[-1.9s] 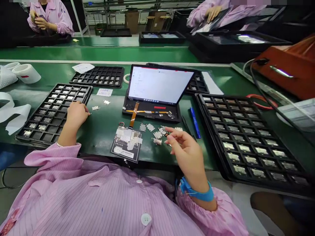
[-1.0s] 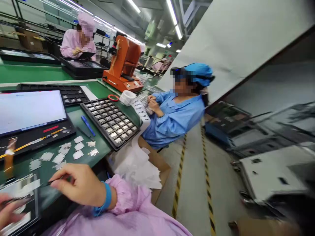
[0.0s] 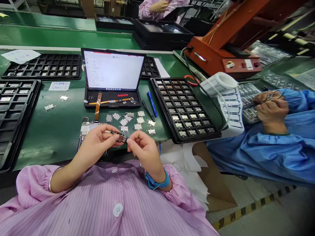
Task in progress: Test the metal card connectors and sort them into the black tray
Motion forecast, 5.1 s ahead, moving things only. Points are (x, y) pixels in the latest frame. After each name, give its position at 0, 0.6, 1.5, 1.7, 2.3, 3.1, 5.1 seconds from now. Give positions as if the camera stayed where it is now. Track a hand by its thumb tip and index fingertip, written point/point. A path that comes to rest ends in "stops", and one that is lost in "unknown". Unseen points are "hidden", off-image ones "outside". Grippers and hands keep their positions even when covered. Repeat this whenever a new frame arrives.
left hand: (122, 134)/(118, 132) (123, 142)/(121, 141) (119, 135)/(118, 136) (118, 134)/(117, 136) (117, 132)/(118, 136) (122, 135)/(121, 133) unknown
right hand: (127, 138)/(130, 144) (124, 143)/(129, 148) (126, 137)/(127, 138) (128, 137)/(128, 136) (128, 136)/(127, 136) (127, 136)/(127, 124) (116, 142)/(117, 143)

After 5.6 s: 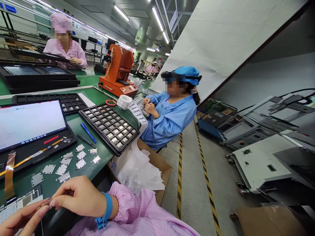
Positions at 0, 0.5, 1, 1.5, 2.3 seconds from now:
metal card connector: (48, 203) (50, 184) (44, 181) stops
right hand: (45, 208)/(50, 205) (53, 183)/(57, 179) (47, 177)/(47, 174) (47, 178)/(47, 176) (44, 179)/(47, 174)

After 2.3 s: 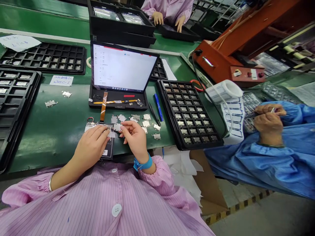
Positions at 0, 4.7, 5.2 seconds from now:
right hand: (121, 126)/(121, 124) (113, 130)/(114, 124) (114, 130)/(114, 124)

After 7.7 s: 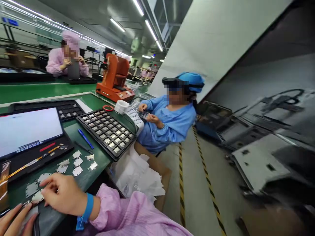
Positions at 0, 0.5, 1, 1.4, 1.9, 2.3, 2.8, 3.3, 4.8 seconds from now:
metal card connector: (38, 197) (37, 198) (36, 197) (38, 195) (30, 196) (35, 196) (38, 203) (42, 211) (89, 155)
small black card holder: hidden hidden hidden hidden hidden (43, 189) hidden hidden (71, 174)
right hand: (40, 195)/(37, 187) (39, 195)/(37, 189) (44, 192)/(39, 190) (48, 181)/(48, 177) (39, 195)/(25, 203) (45, 182)/(38, 182) (37, 207)/(32, 201) (50, 202)/(55, 206) (71, 177)/(72, 174)

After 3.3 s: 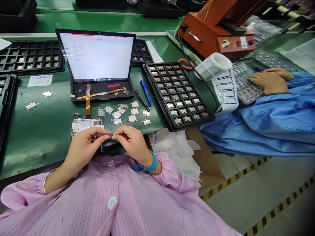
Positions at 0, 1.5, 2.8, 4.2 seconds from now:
metal card connector: (109, 134) (156, 111) stops
metal card connector: (32, 106) (39, 109) (99, 133) (105, 146)
small black card holder: hidden (133, 120) (108, 137) hidden
left hand: (104, 133)/(105, 133) (43, 111)/(36, 107) (104, 132)/(103, 137) (109, 143)/(111, 142)
right hand: (115, 132)/(117, 137) (134, 123)/(134, 121) (110, 137)/(116, 141) (104, 146)/(111, 147)

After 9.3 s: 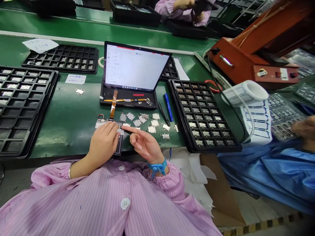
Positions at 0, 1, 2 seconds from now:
metal card connector: (126, 126) (127, 126) (136, 139)
left hand: (118, 133)/(120, 126) (117, 132)/(120, 127) (131, 138)/(135, 141)
right hand: (136, 130)/(125, 128) (127, 129)/(126, 126) (159, 133)/(157, 136)

